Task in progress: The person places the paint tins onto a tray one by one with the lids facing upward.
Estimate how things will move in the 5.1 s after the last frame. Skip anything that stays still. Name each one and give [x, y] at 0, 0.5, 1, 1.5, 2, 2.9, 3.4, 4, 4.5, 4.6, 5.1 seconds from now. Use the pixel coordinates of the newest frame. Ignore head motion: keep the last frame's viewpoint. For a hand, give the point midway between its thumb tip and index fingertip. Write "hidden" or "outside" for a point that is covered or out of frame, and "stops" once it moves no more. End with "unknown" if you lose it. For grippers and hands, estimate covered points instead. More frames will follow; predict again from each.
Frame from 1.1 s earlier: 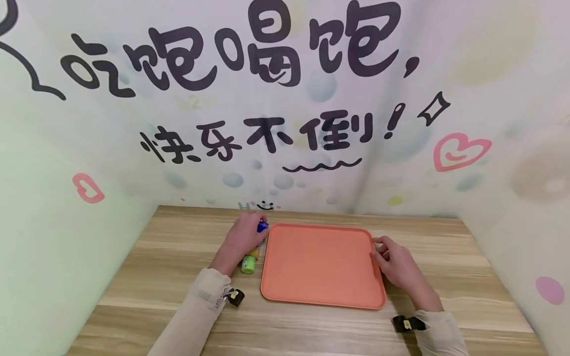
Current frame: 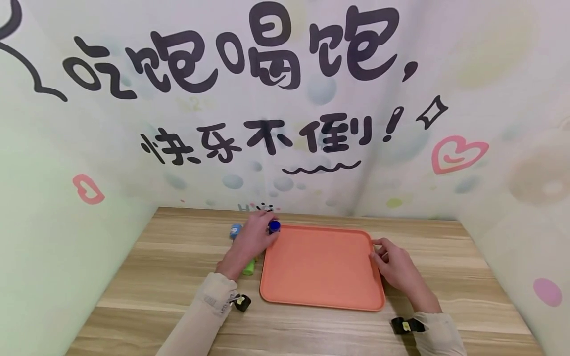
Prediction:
dark blue paint tin: [273, 226] [286, 227] [297, 229] stops
left hand: [278, 225] [291, 226] [301, 230] [302, 230] [303, 230] [292, 229] [277, 229] [253, 224] [243, 223] stops

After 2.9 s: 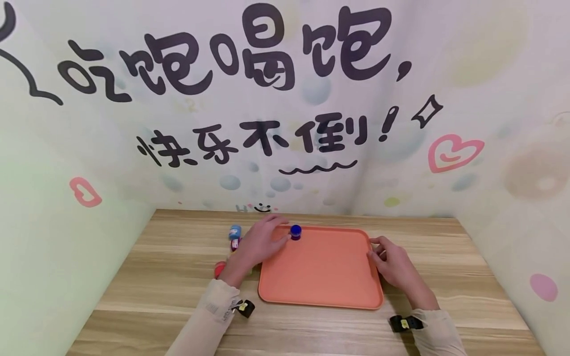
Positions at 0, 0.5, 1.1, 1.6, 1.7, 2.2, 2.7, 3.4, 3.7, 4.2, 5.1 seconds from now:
light blue paint tin: [235, 232] [235, 232] [235, 232] [234, 230] [234, 229] [235, 228] [236, 229] [243, 225] [251, 226] [259, 228] [288, 228]
left hand: [289, 229] [274, 230] [251, 224] [241, 223] [239, 224] [239, 225] [241, 227] [249, 222] [255, 225] [263, 226] [292, 229]

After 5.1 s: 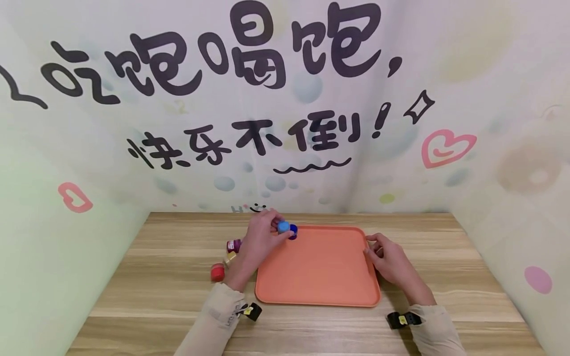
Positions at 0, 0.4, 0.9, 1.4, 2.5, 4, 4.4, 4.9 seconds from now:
light blue paint tin: [283, 227] [293, 227] [299, 227] [303, 227] stops
left hand: [287, 229] [296, 227] [303, 227] [307, 226] [309, 229] [302, 229] [298, 233] [285, 239]

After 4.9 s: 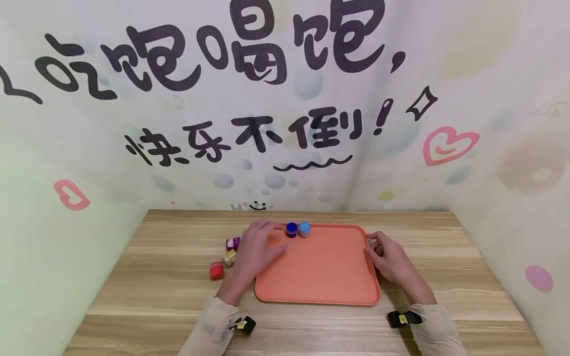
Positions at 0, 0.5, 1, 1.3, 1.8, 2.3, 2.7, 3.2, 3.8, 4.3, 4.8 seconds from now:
light blue paint tin: [249, 240] [249, 240] [249, 240] [248, 239] [248, 239] [249, 241] [250, 239] [251, 238] [253, 236] [255, 234] [264, 233]
left hand: [285, 238] [271, 236] [258, 237] [254, 234] [252, 233] [250, 239] [253, 237] [257, 238] [259, 236] [261, 233] [269, 232]

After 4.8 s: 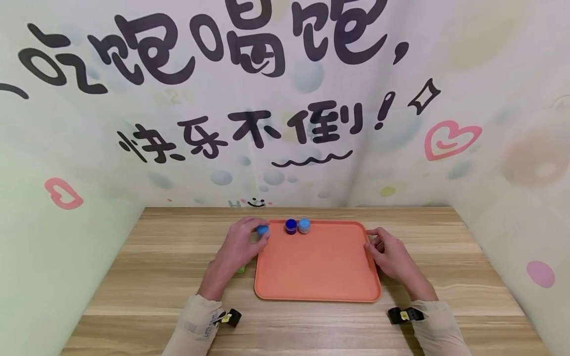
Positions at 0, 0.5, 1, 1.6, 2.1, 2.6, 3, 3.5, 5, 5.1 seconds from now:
light blue paint tin: [263, 231] [275, 231] [286, 229] [299, 228] [307, 226] [315, 224] stops
left hand: [268, 230] [281, 231] [291, 230] [304, 231] [313, 229] [320, 226] [324, 227] [324, 225] [319, 229] [318, 229]

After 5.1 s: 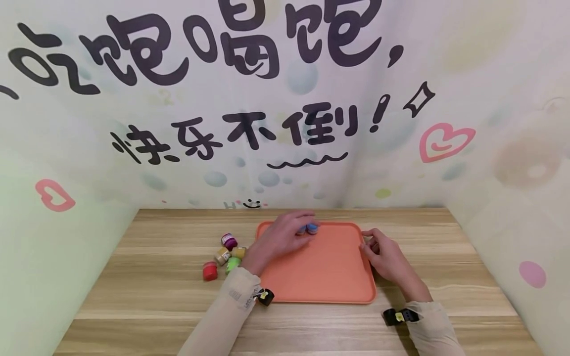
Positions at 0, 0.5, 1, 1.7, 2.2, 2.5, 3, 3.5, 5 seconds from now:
purple paint tin: [229, 240] [229, 240] [229, 240] [229, 240] [229, 240] [229, 240] [228, 239] [228, 238] [231, 228]
left hand: [314, 231] [305, 230] [292, 232] [270, 232] [255, 231] [244, 231] [237, 237] [237, 237] [235, 227]

